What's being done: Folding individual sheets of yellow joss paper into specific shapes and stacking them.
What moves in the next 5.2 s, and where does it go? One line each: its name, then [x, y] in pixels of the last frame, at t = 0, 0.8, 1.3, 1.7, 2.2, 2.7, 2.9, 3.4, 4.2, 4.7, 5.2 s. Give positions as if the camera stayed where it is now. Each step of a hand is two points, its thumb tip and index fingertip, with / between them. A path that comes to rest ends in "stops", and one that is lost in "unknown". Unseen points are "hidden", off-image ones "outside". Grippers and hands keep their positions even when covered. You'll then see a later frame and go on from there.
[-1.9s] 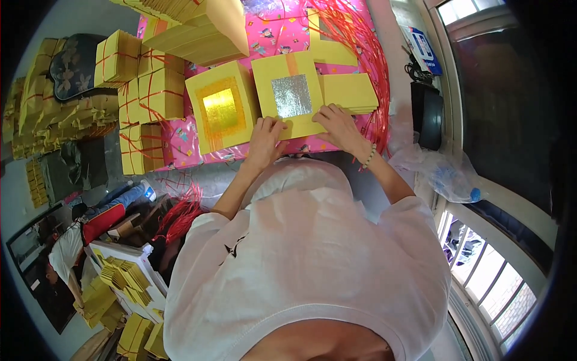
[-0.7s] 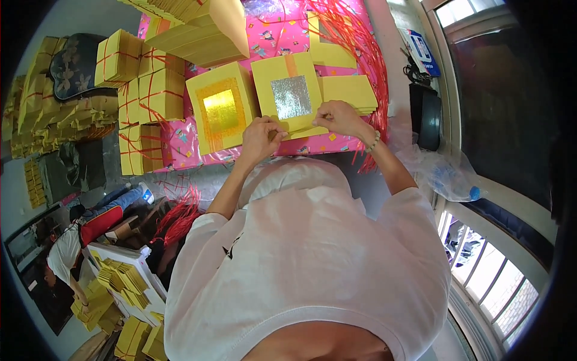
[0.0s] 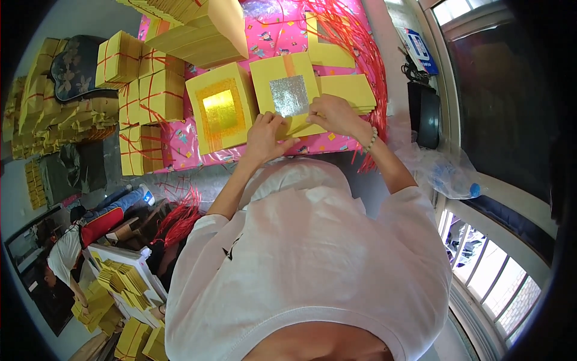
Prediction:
left hand: [293, 137]/[284, 124] [279, 120]/[272, 115] [278, 119]/[272, 116] [284, 124]/[276, 119] [276, 118]/[271, 116] [275, 118]/[272, 117] [275, 117]/[272, 116] [275, 118]/[272, 118] [280, 127]/[280, 127] stops
right hand: [310, 120]/[316, 116] [323, 133]/[320, 114] [309, 112]/[310, 107] [293, 104]/[293, 98] [322, 136]/[317, 115] [309, 111]/[309, 106] [293, 104]/[295, 99] [310, 110]/[320, 101] [289, 119]/[303, 98] [291, 131]/[292, 118] [300, 130]/[297, 123]

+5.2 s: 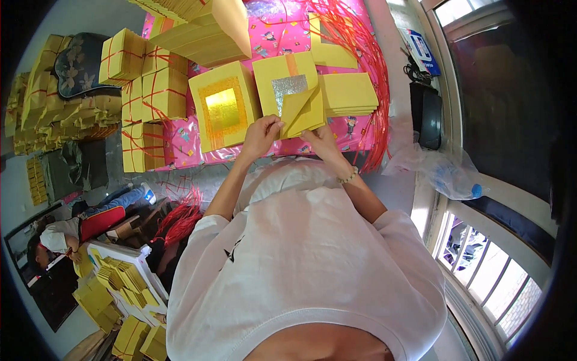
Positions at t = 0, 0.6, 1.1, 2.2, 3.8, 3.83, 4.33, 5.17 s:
yellow joss paper sheets with silver foil: [288, 93] [286, 92] [293, 90] [294, 100] [308, 87] [308, 88] [315, 88] [312, 80]
left hand: [281, 124]/[279, 127] [284, 128]/[279, 130] [262, 99]/[250, 87] [272, 99]/[271, 91] [300, 89]/[291, 67] [300, 89]/[291, 66] [307, 85]/[300, 65] [297, 66]/[304, 63]
right hand: [302, 130]/[299, 123] [312, 83]/[311, 91] [320, 93]/[315, 80] [336, 101]/[327, 79] [316, 94]/[317, 74] [316, 93]/[316, 75] [322, 90]/[318, 80] [328, 67]/[318, 65]

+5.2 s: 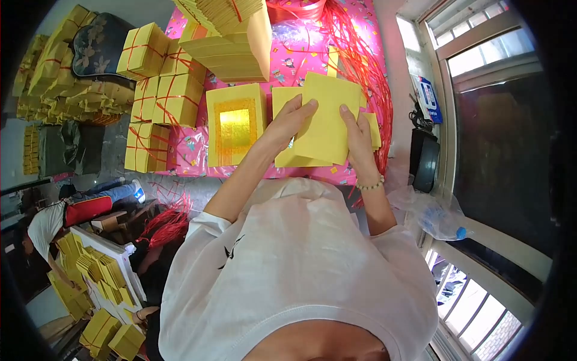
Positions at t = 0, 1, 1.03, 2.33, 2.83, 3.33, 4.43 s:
yellow joss paper sheets with silver foil: [326, 117] [331, 121] [331, 121] [319, 126] [310, 128] [299, 126] [299, 145]
left hand: [316, 102]/[322, 99] [319, 113]/[318, 105] [318, 114]/[317, 105] [307, 110]/[311, 101] [300, 112]/[304, 102] [287, 112]/[290, 101] [299, 126]/[299, 118]
right hand: [344, 107]/[334, 103] [347, 114]/[340, 105] [346, 114]/[340, 105] [340, 117]/[329, 117] [324, 138]/[319, 151] [313, 151]/[305, 159] [323, 143]/[319, 140]

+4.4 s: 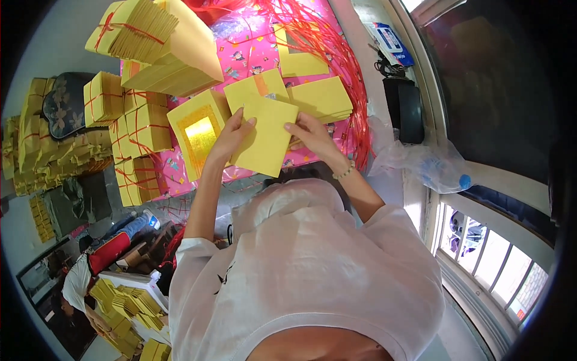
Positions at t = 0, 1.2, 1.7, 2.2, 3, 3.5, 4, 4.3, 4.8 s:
yellow joss paper sheets with silver foil: [265, 134] [322, 102] [323, 100] [318, 99] [322, 100] [318, 96] [314, 90] [312, 88] [311, 86]
stack of folded yellow joss paper: [323, 101] [323, 101] [323, 101] [323, 101] [323, 101] [337, 107] [336, 106] [333, 104] [331, 102]
left hand: [256, 117]/[257, 108] [295, 102]/[294, 88] [313, 121]/[316, 108] [313, 121]/[317, 110] [310, 119]/[312, 105] [313, 124]/[307, 101] [301, 119]/[300, 102] stops
right hand: [287, 125]/[284, 123] [336, 112]/[338, 114] [336, 114]/[345, 112] [333, 115]/[332, 97] [343, 124]/[348, 121] [314, 117]/[314, 111] [319, 117]/[323, 111] [325, 114]/[325, 111] [327, 111]/[324, 111]

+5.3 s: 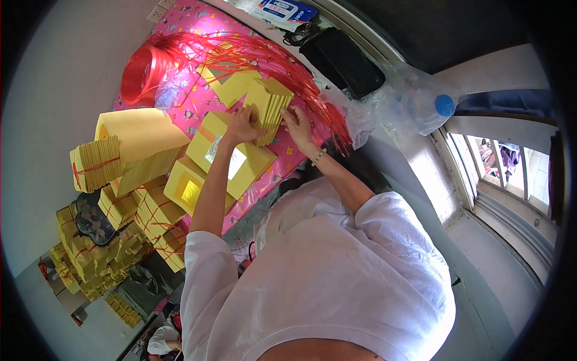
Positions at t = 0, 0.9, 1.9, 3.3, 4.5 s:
yellow joss paper sheets with silver foil: [257, 99] [266, 100] [257, 116] stops
stack of folded yellow joss paper: [269, 107] [273, 108] [255, 125] stops
left hand: [264, 133]/[252, 118] [268, 133]/[256, 120] [238, 181]/[224, 173] [211, 223]/[210, 219] [209, 210]/[204, 204]
right hand: [282, 109]/[283, 112] [280, 114]/[284, 114] [242, 135]/[240, 134] [223, 199]/[225, 194] [203, 200]/[192, 186]

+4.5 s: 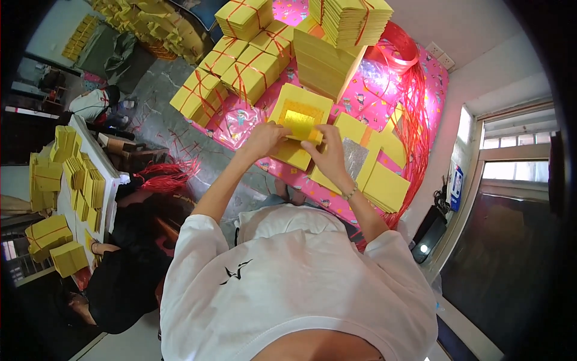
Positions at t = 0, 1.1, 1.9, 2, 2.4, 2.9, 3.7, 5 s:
yellow joss paper sheets with gold foil: [300, 118] [308, 117] [309, 118] [310, 119] [310, 115] [305, 115] [302, 119] [314, 124]
left hand: [282, 141]/[286, 134] [299, 121]/[294, 101] [301, 110]/[306, 100] [301, 112]/[304, 100] [299, 112]/[297, 96] [296, 121]/[292, 104] [299, 121]/[293, 107] [308, 113]/[310, 103]
right hand: [307, 143]/[319, 128] [310, 123]/[316, 108] [319, 116]/[315, 107] [319, 116]/[315, 106] [315, 122]/[317, 103] [311, 123]/[313, 111] [298, 113]/[301, 108] [326, 115]/[318, 113]

